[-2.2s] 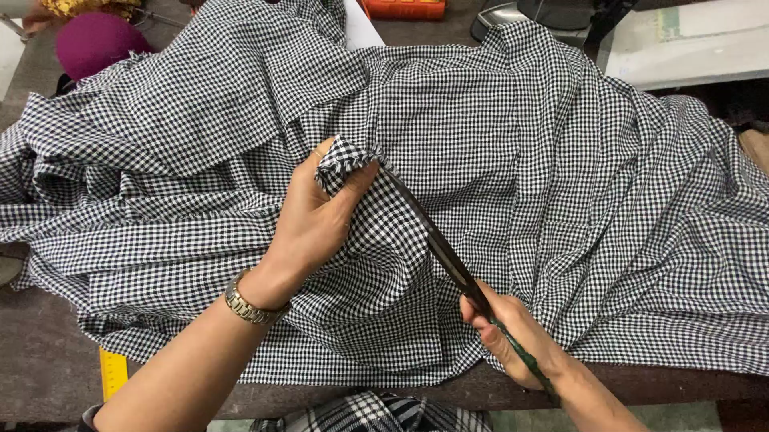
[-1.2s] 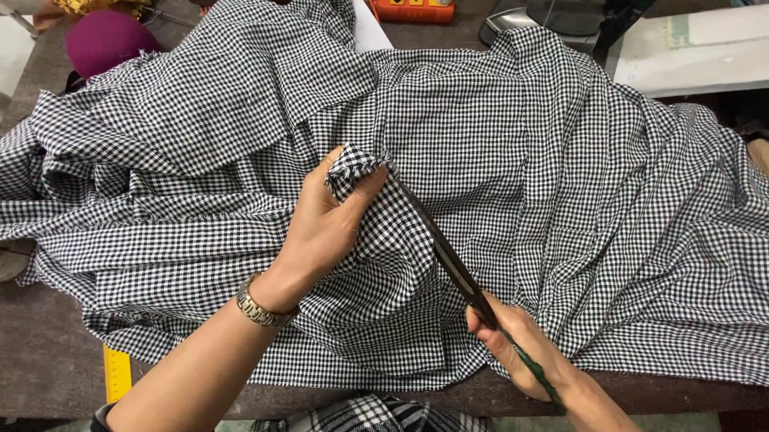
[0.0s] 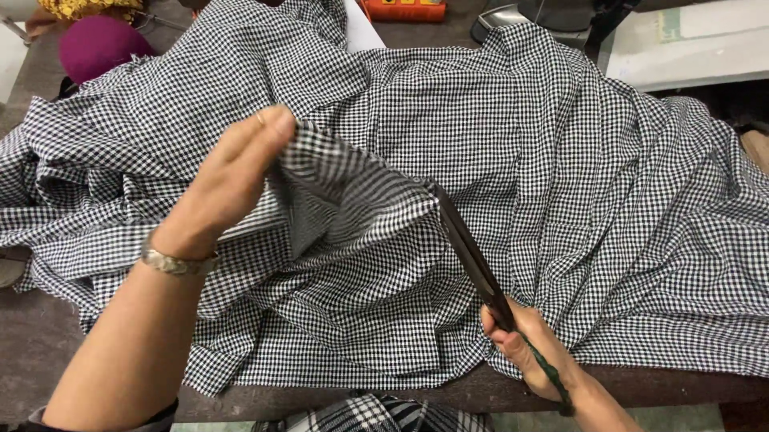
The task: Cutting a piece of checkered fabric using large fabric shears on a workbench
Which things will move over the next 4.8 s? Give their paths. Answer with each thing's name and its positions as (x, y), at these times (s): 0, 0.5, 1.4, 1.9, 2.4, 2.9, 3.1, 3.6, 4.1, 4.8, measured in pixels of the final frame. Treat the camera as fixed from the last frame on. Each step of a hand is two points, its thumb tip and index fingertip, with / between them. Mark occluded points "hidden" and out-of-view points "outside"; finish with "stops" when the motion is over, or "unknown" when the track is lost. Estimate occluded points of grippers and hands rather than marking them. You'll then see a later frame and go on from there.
black-and-white checkered fabric: (370, 216) (368, 217) (373, 220) (369, 220) (368, 219) (369, 220) (368, 220) (369, 220) (375, 236) (378, 224)
large green-handled fabric shears: (493, 296) (484, 301) (468, 279) (463, 275) (464, 275) (466, 280) (466, 280) (465, 281) (460, 274) (503, 283)
left hand: (288, 120)/(286, 156) (323, 173)/(268, 173) (377, 189)/(368, 143) (373, 191)/(362, 138) (374, 190)/(360, 140) (376, 191)/(359, 143) (374, 190)/(362, 152) (373, 194)/(361, 151) (387, 218)/(384, 191) (338, 249)/(338, 233)
right hand: (507, 338)/(485, 338) (493, 338)/(479, 340) (496, 327)/(450, 304) (483, 322)/(455, 313) (477, 321)/(457, 315) (473, 317)/(468, 323) (470, 318)/(468, 323) (471, 316)/(469, 327) (480, 321)/(456, 320) (519, 326)/(499, 330)

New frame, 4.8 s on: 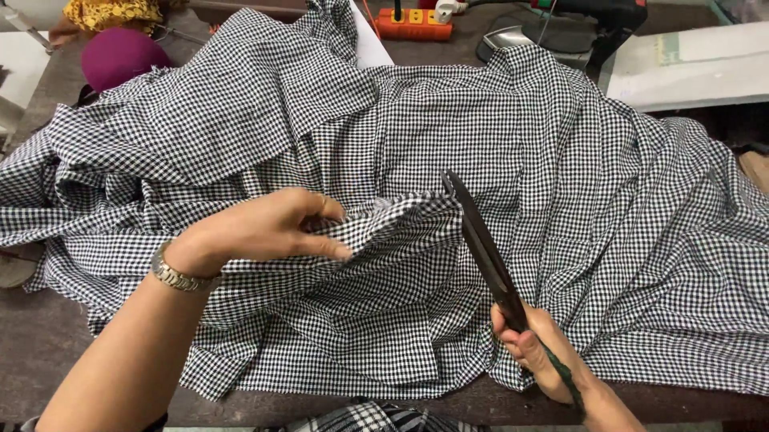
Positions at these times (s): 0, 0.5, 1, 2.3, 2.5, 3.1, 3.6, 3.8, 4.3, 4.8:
black-and-white checkered fabric: (384, 234) (374, 230) (376, 230) (371, 234) (371, 233) (371, 234) (373, 236) (376, 239) (377, 249) (376, 246)
large green-handled fabric shears: (505, 295) (487, 304) (489, 314) (469, 289) (470, 290) (472, 295) (468, 295) (461, 286) stops
left hand: (346, 257)/(345, 242) (308, 149)/(296, 181) (329, 146)/(310, 190) (371, 203)/(358, 170) (370, 201)/(357, 171) (370, 199)/(354, 170) (372, 204)/(359, 178) (379, 213)/(364, 188) (387, 228)/(372, 201) (381, 216)/(374, 197)
right hand: (520, 337)/(501, 341) (498, 342)/(484, 348) (499, 353)/(476, 347) (491, 337)/(470, 333) (488, 336)/(471, 333) (482, 334)/(477, 338) (485, 336)/(469, 338) (478, 333)/(461, 329) (478, 329)/(459, 328) (475, 328)/(464, 333)

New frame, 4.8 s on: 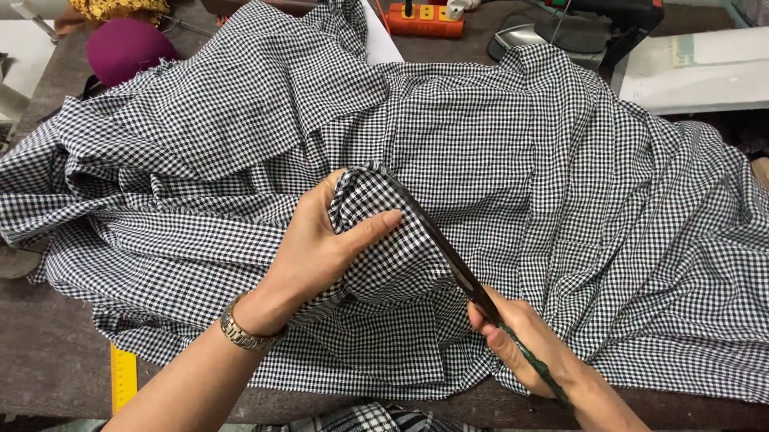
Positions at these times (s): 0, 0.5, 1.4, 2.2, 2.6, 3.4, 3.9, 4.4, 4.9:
black-and-white checkered fabric: (390, 248) (391, 250) (392, 257) (382, 241) (373, 243) (365, 233) (350, 223) (341, 228) (342, 230)
large green-handled fabric shears: (472, 289) (478, 296) (479, 293) (483, 302) (486, 292) (485, 294) (479, 301) (465, 296) (445, 276)
left hand: (397, 218)/(389, 199) (398, 223)/(391, 205) (399, 234)/(396, 216) (397, 278)/(402, 257) (338, 267)/(314, 259) (301, 247)/(286, 181) (315, 183)/(328, 212) (334, 209)/(334, 188) (337, 210)/(334, 194)
right hand: (490, 334)/(475, 337) (490, 335)/(482, 341) (497, 338)/(476, 334) (506, 343)/(479, 338) (499, 327)/(484, 340) (498, 331)/(483, 331) (495, 340)/(477, 335) (484, 343)/(452, 307) (468, 319)/(436, 296)

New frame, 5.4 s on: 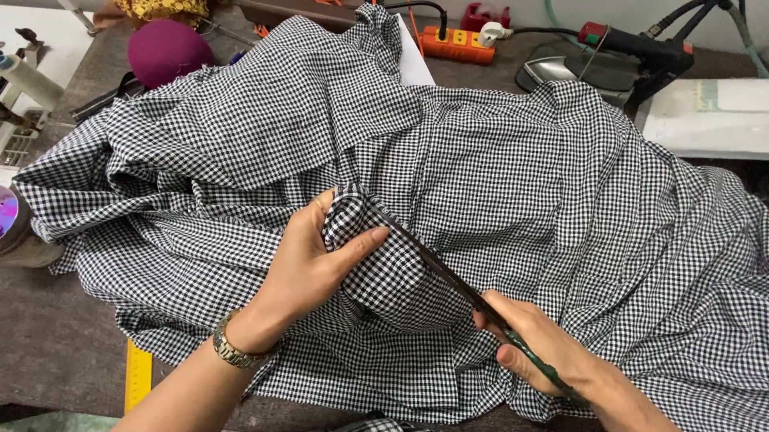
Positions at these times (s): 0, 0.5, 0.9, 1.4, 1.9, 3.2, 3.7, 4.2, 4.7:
black-and-white checkered fabric: (389, 256) (388, 258) (388, 258) (387, 258) (385, 259) (380, 261) (366, 261) stops
large green-handled fabric shears: (481, 305) (482, 308) (484, 310) (487, 313) (486, 313) (484, 311) (482, 315) (475, 318) (455, 305)
left hand: (385, 233)/(381, 221) (384, 236)/(381, 224) (385, 238)/(378, 226) (383, 236)/(375, 218) (384, 235)/(376, 217) (287, 249)/(262, 275) (251, 174)/(241, 214) (300, 204)/(283, 243) (334, 232)/(320, 219)
right hand: (499, 354)/(472, 329) (509, 358)/(474, 340) (504, 355)/(480, 344) (503, 354)/(484, 347) (499, 351)/(491, 351) (504, 352)/(488, 349) (499, 356)/(486, 349) (492, 362)/(477, 350) (482, 354)/(454, 338)

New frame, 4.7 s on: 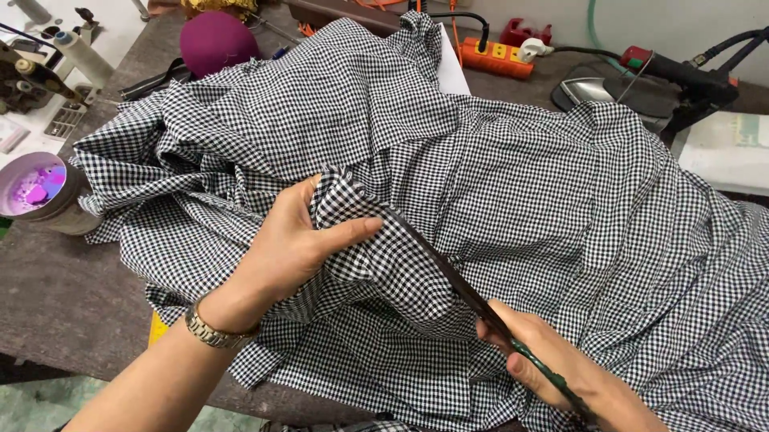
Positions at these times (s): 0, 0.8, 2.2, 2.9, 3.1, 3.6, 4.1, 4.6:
large green-handled fabric shears: (485, 312) (481, 305) (489, 309) (475, 301) (476, 300) (478, 302) (481, 306) (487, 316)
left hand: (379, 227)/(366, 212) (374, 212)/(377, 204) (362, 191)/(356, 217) (384, 227)/(378, 229) (382, 224)/(388, 215) (388, 226)/(390, 221) (386, 237)/(384, 196) (391, 240)/(389, 236)
right hand: (514, 362)/(479, 346) (503, 350)/(472, 336) (497, 347)/(498, 348) (496, 344)/(466, 334) (497, 345)/(473, 336) (493, 343)/(484, 342) (494, 344)/(489, 349) (510, 353)/(465, 335)

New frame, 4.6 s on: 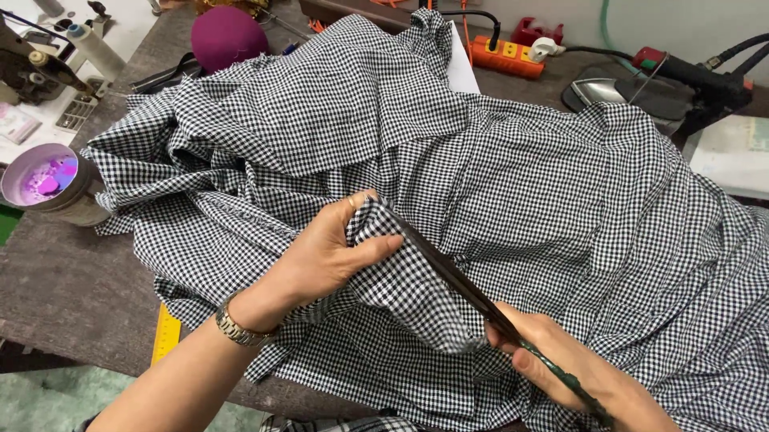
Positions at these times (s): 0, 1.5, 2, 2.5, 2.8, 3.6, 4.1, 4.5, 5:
black-and-white checkered fabric: (411, 274) hidden (427, 251) (474, 308) (495, 289) (528, 313) (522, 311) (520, 308) (514, 303)
large green-handled fabric shears: (495, 318) (569, 341) (584, 382) (616, 412) (623, 423) (622, 418) (606, 392) (612, 394) (605, 389)
right hand: (518, 357)/(472, 337) (619, 410)/(555, 398) outside outside outside outside/(630, 410) outside/(573, 408) outside/(584, 419) outside/(587, 423)

